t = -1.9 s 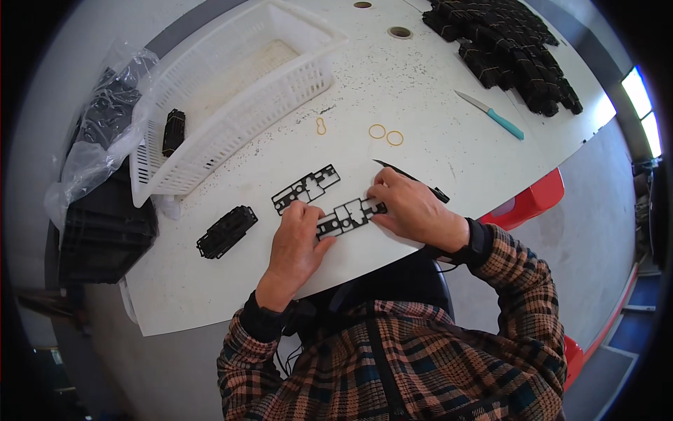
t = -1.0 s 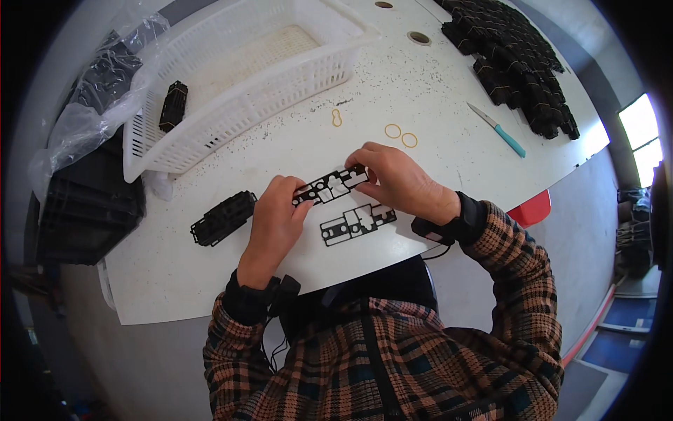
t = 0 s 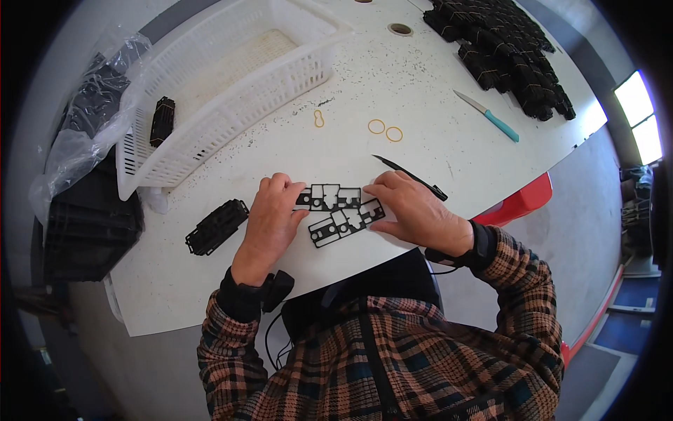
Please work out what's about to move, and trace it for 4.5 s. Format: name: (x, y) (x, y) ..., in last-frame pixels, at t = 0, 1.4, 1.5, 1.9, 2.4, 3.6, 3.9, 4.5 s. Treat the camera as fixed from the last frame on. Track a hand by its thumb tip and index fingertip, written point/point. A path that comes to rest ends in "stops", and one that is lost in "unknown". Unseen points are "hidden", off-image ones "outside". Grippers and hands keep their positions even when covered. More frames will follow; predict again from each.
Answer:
black plastic cut-out frame: (346, 222) (321, 220) (317, 223) (322, 226) (336, 224) (335, 228) (332, 227) (352, 211)
black plastic cut-out frame: (328, 198) (326, 174) stops
black craft knife: (412, 177) (414, 185) (416, 183) (437, 164) stops
left hand: (301, 212)/(300, 185) (324, 249)/(299, 220) (322, 252)/(297, 223) (327, 255)/(302, 227) (337, 256)/(317, 222) (335, 255)/(314, 220) (334, 252)/(312, 219) (327, 249)/(315, 216)
right hand: (377, 217)/(368, 190) (421, 195)/(423, 183) (426, 194)/(426, 184) (411, 201)/(408, 164) (359, 235)/(346, 183) (356, 229)/(347, 186) (358, 224)/(349, 186) (385, 208)/(382, 177)

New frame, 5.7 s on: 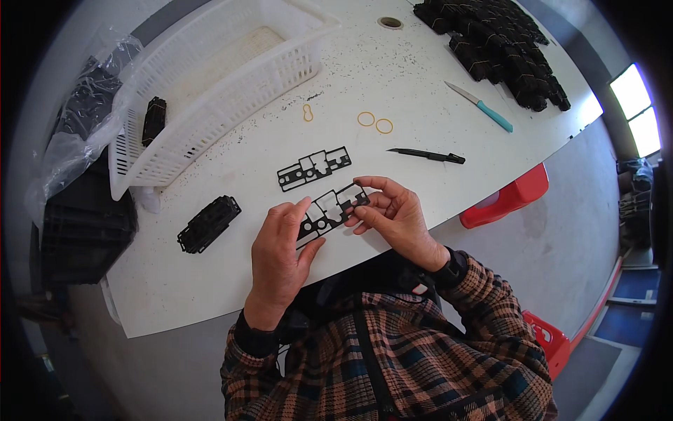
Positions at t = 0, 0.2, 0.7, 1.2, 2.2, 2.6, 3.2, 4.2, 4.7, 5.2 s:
black craft knife: (427, 155) (427, 155) (427, 155) (425, 158) (360, 193) (361, 192) (362, 192) (362, 195) (357, 194) (360, 200)
left hand: (319, 238)/(309, 201) (320, 237)/(316, 203) (314, 224)/(311, 213) (313, 218)/(306, 220) (326, 220)/(319, 223) (328, 220)/(322, 223) (325, 219)/(319, 222) (322, 222)/(320, 224) (321, 221)/(318, 224) (320, 222)/(313, 227)
right hand: (359, 209)/(354, 179) (356, 212)/(349, 183) (430, 160)/(426, 139) (437, 163)/(435, 155) (398, 223)/(372, 192) (396, 228)/(371, 192) (395, 224)/(370, 193) (391, 223)/(370, 195) (385, 220)/(367, 195) (390, 223)/(372, 200)

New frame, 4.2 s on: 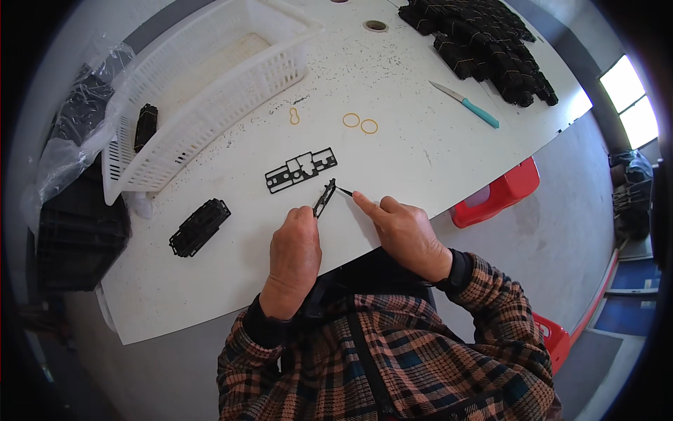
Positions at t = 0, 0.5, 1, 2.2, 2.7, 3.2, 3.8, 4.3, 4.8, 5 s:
black plastic cut-out frame: (323, 201) (320, 200) (316, 202) (308, 217) (322, 209) stops
black craft knife: (348, 193) (343, 192) (346, 198) (340, 220) (334, 227) (333, 227) (336, 227) (340, 225) (334, 226) (333, 226)
left hand: (310, 221)/(308, 223) (308, 220)/(306, 223) (308, 221)/(301, 226) (298, 220)/(288, 221) (312, 206)/(301, 205) stops
right hand: (379, 221)/(357, 193) (373, 218)/(354, 193) (377, 220)/(358, 198) (376, 244)/(350, 218) (368, 258)/(344, 228) (369, 259)/(343, 227) (373, 259)/(344, 226) (374, 255)/(349, 224) (370, 259)/(343, 227) (370, 257)/(343, 225)

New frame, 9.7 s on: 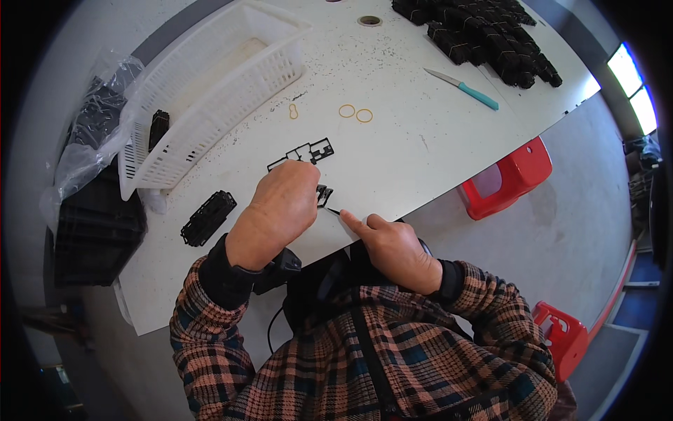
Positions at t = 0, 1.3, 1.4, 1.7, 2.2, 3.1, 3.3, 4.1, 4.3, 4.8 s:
black plastic cut-out frame: (322, 196) (311, 198) (311, 198) (310, 199) (293, 204) (311, 218) (310, 220) (318, 208) stops
black craft knife: (335, 212) (328, 210) (329, 209) (333, 209) (390, 164) (404, 142) stops
left hand: (310, 191)/(299, 192) (301, 195)/(289, 195) (301, 195)/(290, 195) (299, 196)/(289, 197) (285, 209)/(286, 216) (303, 222)/(301, 222) (301, 224)/(298, 223) (319, 224)/(306, 193) (317, 222)/(313, 196) (309, 215)/(317, 220)
right hand: (374, 239)/(347, 212) (367, 235)/(341, 210) (367, 235)/(341, 210) (367, 234)/(342, 210) (406, 177)/(396, 160) (334, 206)/(336, 219) (333, 207)/(333, 222) (349, 191)/(342, 205) (351, 186)/(343, 201) (347, 188)/(337, 181)

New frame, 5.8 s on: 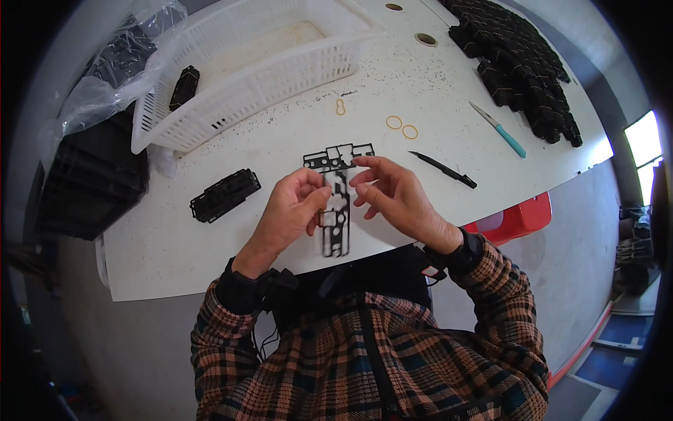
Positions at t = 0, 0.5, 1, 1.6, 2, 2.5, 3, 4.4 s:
black plastic cut-out frame: (335, 213) (334, 181) (344, 158) (339, 159) stops
left hand: (332, 190)/(331, 195) (316, 176)/(309, 176) (308, 186)/(299, 164) (310, 177)/(306, 148) (313, 176)/(310, 156) (312, 176)/(310, 161) stops
right hand: (356, 191)/(352, 171) (356, 207)/(358, 174) (378, 168)/(374, 140) (370, 168)/(361, 144) stops

